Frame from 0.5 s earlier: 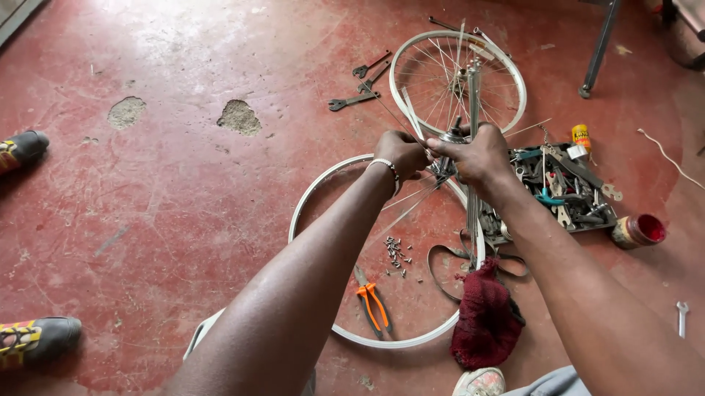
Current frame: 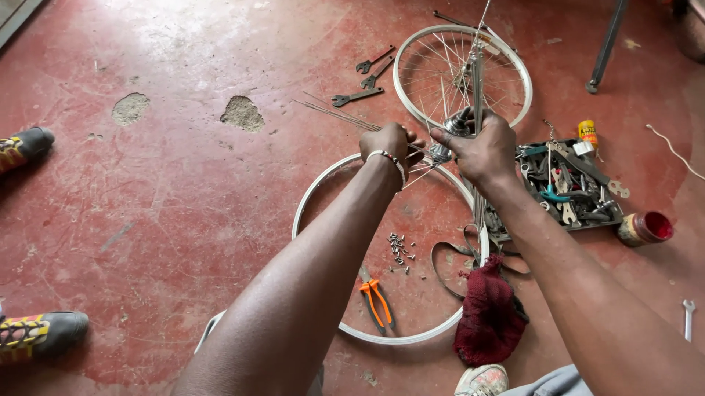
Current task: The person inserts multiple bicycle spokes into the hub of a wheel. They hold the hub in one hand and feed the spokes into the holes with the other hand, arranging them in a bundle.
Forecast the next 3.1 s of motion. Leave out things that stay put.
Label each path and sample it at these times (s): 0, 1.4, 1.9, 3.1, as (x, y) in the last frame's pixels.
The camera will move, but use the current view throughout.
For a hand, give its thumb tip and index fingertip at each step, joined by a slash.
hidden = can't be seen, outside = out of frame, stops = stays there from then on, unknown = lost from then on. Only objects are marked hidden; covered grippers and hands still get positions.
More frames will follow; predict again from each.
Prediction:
left hand: (401, 129)/(396, 136) (417, 166)/(410, 175) (407, 157)/(421, 127) (363, 110)/(359, 111)
right hand: (438, 134)/(460, 126) (430, 149)/(433, 125) (433, 148)/(435, 127) (430, 137)/(430, 114)

